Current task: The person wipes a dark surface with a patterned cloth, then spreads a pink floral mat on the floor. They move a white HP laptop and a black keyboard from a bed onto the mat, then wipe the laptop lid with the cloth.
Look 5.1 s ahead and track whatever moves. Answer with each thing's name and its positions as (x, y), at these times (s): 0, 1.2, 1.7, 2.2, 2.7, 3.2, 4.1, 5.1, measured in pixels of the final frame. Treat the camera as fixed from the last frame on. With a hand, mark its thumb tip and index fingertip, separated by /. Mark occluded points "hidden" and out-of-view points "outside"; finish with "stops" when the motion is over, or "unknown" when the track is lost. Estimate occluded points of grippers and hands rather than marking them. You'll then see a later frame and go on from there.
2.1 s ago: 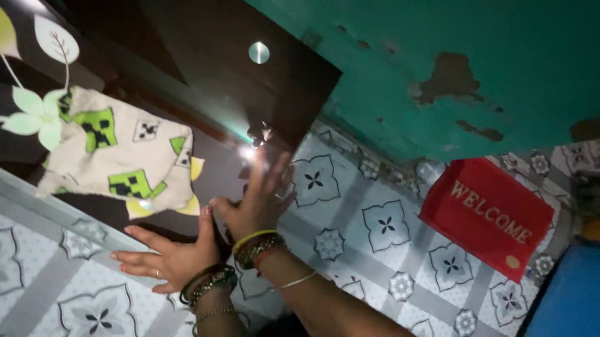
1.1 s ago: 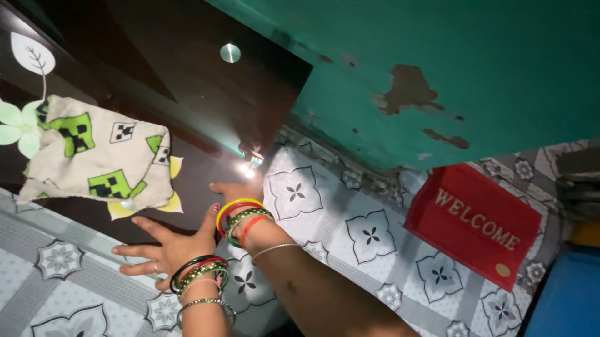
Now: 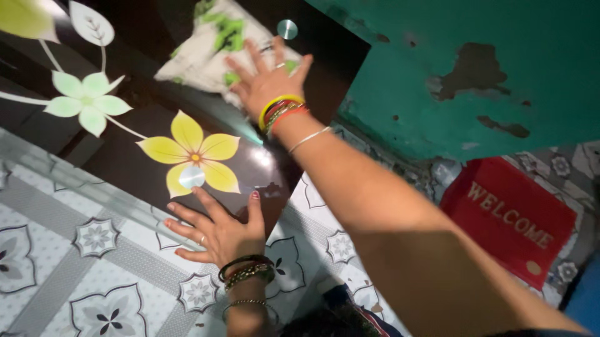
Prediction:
cream cloth with green pattern: (221, 54) (133, 246) outside hidden hidden hidden hidden hidden
left hand: (257, 194)/(192, 187) (163, 248)/(185, 231) outside unknown
right hand: (236, 87)/(231, 59) (191, 281)/(167, 255) outside unknown

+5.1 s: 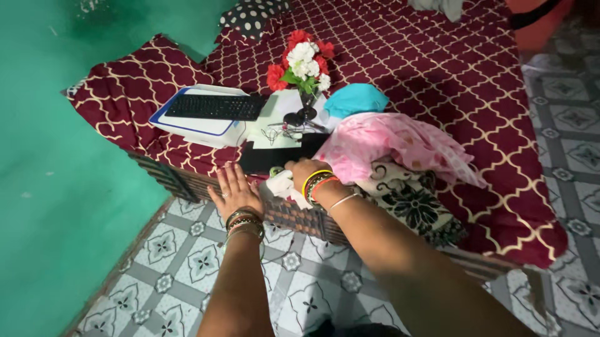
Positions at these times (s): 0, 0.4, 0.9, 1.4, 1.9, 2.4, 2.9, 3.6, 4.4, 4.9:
cream cloth with green pattern: (285, 185) (274, 163) (269, 161) (275, 158) (283, 150) (282, 166) stops
pink floral lace mat: (389, 142) (389, 142) (389, 142) (389, 142) (389, 142) (357, 162) (340, 118) (329, 200) (314, 329) outside
left hand: (252, 184)/(235, 164) (257, 168)/(274, 176) (273, 174)/(279, 176) (287, 188)/(287, 177) (295, 207)/(285, 201) (319, 207)/(305, 196) (312, 184)/(285, 173) (213, 202)/(216, 199) (179, 282)/(161, 278) outside
right hand: (295, 176)/(292, 169) (283, 168)/(285, 165) (280, 189)/(270, 175) (289, 187)/(287, 174) (304, 174)/(298, 165) (353, 177)/(354, 172) (338, 63)/(335, 59) (234, 44)/(224, 43) (170, 188)/(176, 181) (173, 187)/(185, 205)

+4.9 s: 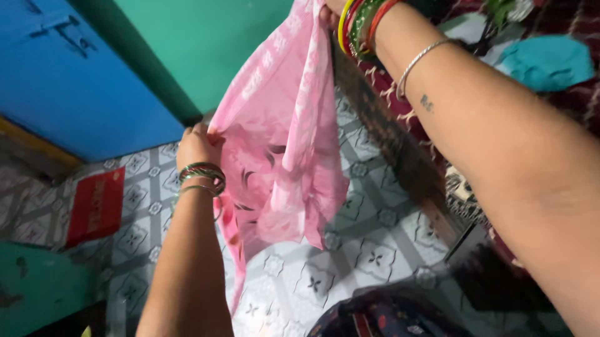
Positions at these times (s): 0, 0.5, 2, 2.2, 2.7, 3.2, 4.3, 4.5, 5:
pink floral lace mat: (277, 154) (258, 157) (155, 222) (133, 244) (79, 336) outside outside outside outside
left hand: (225, 141)/(209, 132) (199, 141)/(185, 133) (47, 300)/(45, 296) (75, 308)/(77, 304) outside outside outside outside outside
right hand: outside/(325, 11) (274, 55)/(281, 49) (164, 80)/(164, 73) (128, 123)/(127, 110) outside outside/(80, 328) outside outside outside

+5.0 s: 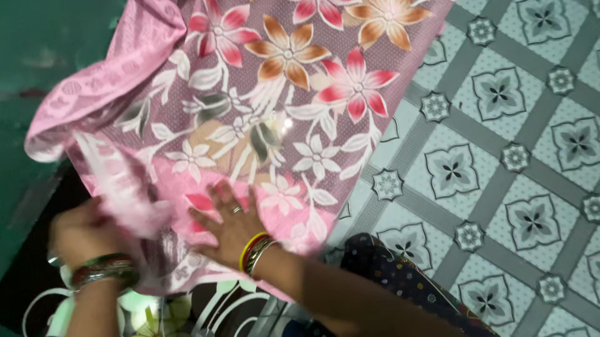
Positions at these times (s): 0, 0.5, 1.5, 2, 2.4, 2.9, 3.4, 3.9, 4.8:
pink floral lace mat: (248, 117) (243, 115) (228, 129) (199, 137) (188, 143) (205, 139) (201, 132) (211, 120) (200, 127)
left hand: (103, 219)/(99, 202) (176, 234)/(169, 242) (46, 259)/(13, 268) (128, 307)/(116, 318) (151, 272)/(139, 270) (129, 272)/(147, 245) (156, 292)/(155, 286) (183, 283)/(156, 274) (197, 314)/(208, 301)
right hand: (196, 250)/(194, 208) (186, 231)/(174, 209) (146, 309)/(153, 297) (173, 229)/(161, 197) (161, 290)/(155, 263) (121, 261)/(132, 251) (214, 233)/(208, 207) (217, 237)/(201, 190) (194, 214)/(177, 182)

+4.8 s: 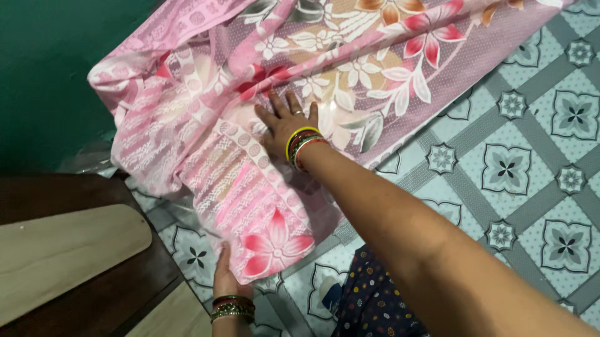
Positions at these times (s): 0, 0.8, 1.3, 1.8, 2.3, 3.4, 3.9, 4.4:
pink floral lace mat: (305, 61) (307, 60) (318, 60) (338, 60) (362, 72) (391, 85) (383, 89) (386, 91)
left hand: (221, 244)/(230, 238) (247, 191)/(229, 168) (215, 256)/(182, 232) (267, 198)/(238, 170) (268, 199)/(241, 172) (171, 101)/(151, 96) (134, 88)/(154, 89) (129, 144)/(139, 156)
right hand: (263, 142)/(259, 106) (274, 132)/(277, 154) (268, 173)/(273, 153) (284, 169)/(285, 134) (290, 158)/(294, 135) (207, 85)/(235, 66) (172, 72)/(204, 56) (186, 83)/(195, 55)

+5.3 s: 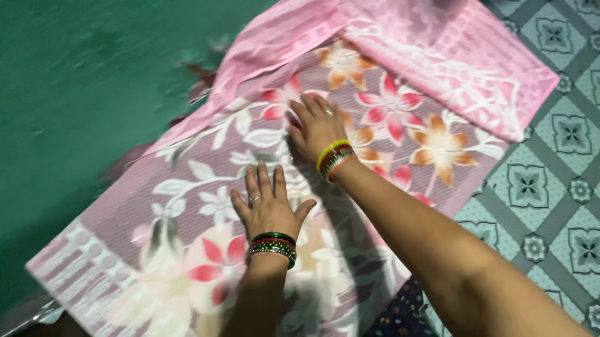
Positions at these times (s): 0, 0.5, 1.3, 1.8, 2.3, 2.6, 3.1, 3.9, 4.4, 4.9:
pink floral lace mat: (300, 173) (342, 155) (345, 143) (352, 147) (351, 128) (310, 129) (291, 133) (277, 126) (285, 128) (279, 121)
left hand: (316, 203)/(278, 162) (364, 200)/(313, 155) (369, 213)/(317, 170) (355, 215)/(307, 171) (393, 184)/(375, 137) (371, 169)/(351, 140) (274, 108)/(246, 89) (208, 43)/(183, 60) (279, 55)/(280, 35) (286, 35)/outside
right hand: (288, 133)/(291, 104) (335, 158)/(333, 126) (342, 173)/(338, 137) (414, 125)/(414, 93) outside (354, 88)/(342, 52) (313, 81)/(309, 56) (275, 38)/(276, 17) (326, 42)/outside (306, 18)/outside

